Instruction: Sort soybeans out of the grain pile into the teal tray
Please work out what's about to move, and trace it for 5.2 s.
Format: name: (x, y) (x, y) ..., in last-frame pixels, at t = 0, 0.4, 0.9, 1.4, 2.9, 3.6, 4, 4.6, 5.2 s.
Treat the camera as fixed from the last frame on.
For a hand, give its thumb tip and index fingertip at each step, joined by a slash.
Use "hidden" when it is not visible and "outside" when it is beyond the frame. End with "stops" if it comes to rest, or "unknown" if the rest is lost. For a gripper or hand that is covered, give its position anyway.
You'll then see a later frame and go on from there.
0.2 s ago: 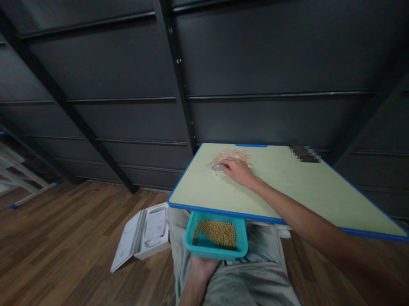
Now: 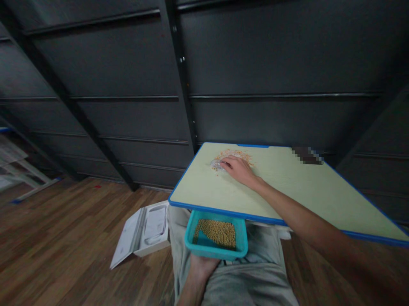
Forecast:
teal plastic tray: (216, 235) (217, 234) (217, 234) (217, 234) (205, 232) (193, 228) (200, 232) (208, 236) (206, 233)
clear plastic protractor: (217, 167) (215, 164) (214, 164) (211, 167) (199, 201) (184, 196) (191, 201) (245, 144) (252, 151)
left hand: (205, 230)/(211, 223) (205, 228)/(212, 222) (205, 230)/(211, 222) (204, 230)/(213, 220) (192, 227)/(204, 214) (182, 226)/(192, 212) unknown
right hand: (221, 164)/(219, 164) (219, 164)/(218, 164) (219, 165)/(217, 166) (217, 166)/(214, 166) (208, 202)/(206, 205) (194, 198)/(192, 197) (201, 202)/(197, 203) (251, 147)/(248, 149) (257, 151)/(255, 150)

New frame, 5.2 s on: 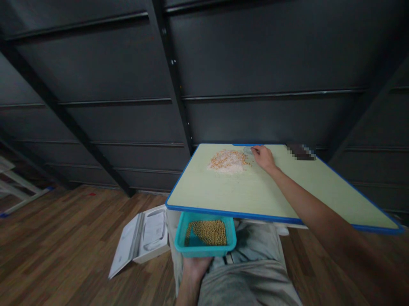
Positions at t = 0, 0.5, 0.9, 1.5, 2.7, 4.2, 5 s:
teal plastic tray: (206, 235) (208, 234) (209, 234) (209, 234) (222, 237) stops
clear plastic protractor: (247, 150) (247, 148) (240, 147) (244, 151) (247, 159) (226, 173) (226, 178)
left hand: (192, 232)/(199, 221) (193, 230)/(200, 221) (194, 232)/(199, 222) (195, 232)/(201, 223) (210, 236)/(213, 228) (208, 227)/(213, 218) (209, 226)/(215, 222)
right hand: (253, 150)/(251, 149) (252, 147)/(251, 145) (247, 146)/(243, 145) (249, 150)/(244, 151) (251, 162)/(252, 167) (234, 172)/(228, 171) (236, 178)/(229, 176)

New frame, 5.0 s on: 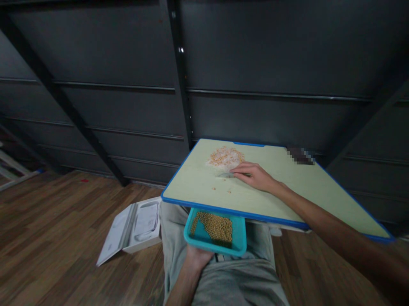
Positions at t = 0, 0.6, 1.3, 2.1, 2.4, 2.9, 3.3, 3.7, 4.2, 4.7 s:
teal plastic tray: (215, 231) (212, 230) (216, 231) (217, 233) (217, 235) (217, 234) (217, 233) (219, 232) (217, 234) (224, 240)
clear plastic protractor: (225, 175) (219, 183) (222, 182) (225, 185) (221, 195) (220, 201) (225, 181) (241, 179) (234, 195) (227, 185)
left hand: (203, 222)/(209, 218) (202, 224)/(209, 216) (203, 223)/(213, 217) (204, 219)/(215, 215) (205, 218)/(214, 215) (205, 220)/(214, 216) (203, 221)/(211, 218) (203, 219)/(214, 218) (207, 223)/(215, 224) (210, 230)/(211, 228)
right hand: (235, 175)/(228, 173) (228, 184)/(220, 183) (231, 180)/(226, 181) (234, 188)/(230, 189) (230, 197)/(225, 198) (229, 202)/(224, 203) (233, 181)/(231, 182) (249, 180)/(250, 181) (240, 197)/(244, 197) (233, 184)/(236, 187)

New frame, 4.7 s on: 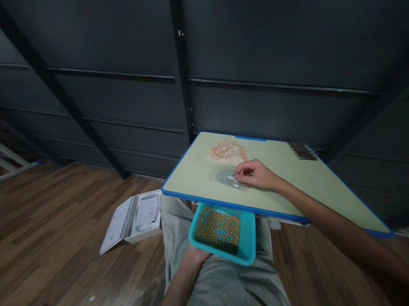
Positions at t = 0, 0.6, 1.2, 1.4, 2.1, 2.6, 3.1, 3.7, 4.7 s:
clear plastic protractor: (228, 178) (251, 150) (252, 156) (252, 157) (240, 157) (239, 158) (238, 161) (236, 164) (235, 165)
left hand: (210, 223)/(211, 221) (205, 213)/(215, 213) (206, 214)/(214, 215) stops
right hand: (234, 178)/(236, 181) (257, 149)/(255, 152) (257, 153)/(256, 156) (257, 153)/(257, 156) (247, 155)/(245, 157) (245, 156)/(244, 159) (243, 159)/(244, 163) (242, 162)/(242, 166) (241, 164)/(240, 167)

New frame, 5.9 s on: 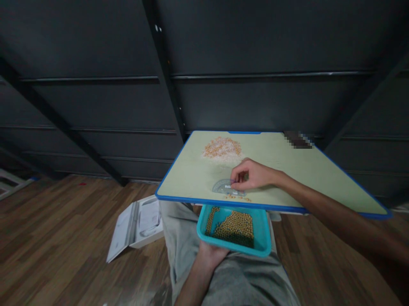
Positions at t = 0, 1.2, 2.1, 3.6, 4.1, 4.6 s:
teal plastic tray: (234, 229) (223, 226) stops
clear plastic protractor: (227, 188) (251, 154) (243, 157) (240, 166) (238, 176) (231, 192)
left hand: (218, 216)/(226, 207) (205, 212)/(215, 212) (205, 213)/(213, 211) (205, 211)/(214, 207) (210, 217)/(219, 215) unknown
right hand: (232, 190)/(233, 189) (255, 154)/(254, 155) (250, 157)/(249, 159) (247, 167)/(246, 167) (243, 177)/(245, 177) (236, 195)/(240, 192)

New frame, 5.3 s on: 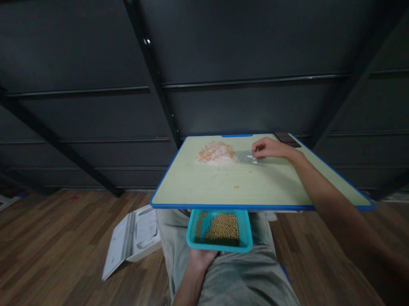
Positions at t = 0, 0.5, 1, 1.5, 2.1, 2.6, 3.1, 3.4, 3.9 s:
clear plastic protractor: (248, 157) (258, 166) (226, 179) (218, 197) (213, 184) (219, 163) (223, 160) (237, 166) (240, 162)
right hand: (253, 157)/(256, 158) (264, 173)/(261, 167) (233, 183)/(224, 175) (226, 199)/(214, 192) (222, 185)/(210, 178) (229, 162)/(219, 158) (231, 157)/(225, 158) (241, 160)/(239, 162) (244, 158)/(239, 158)

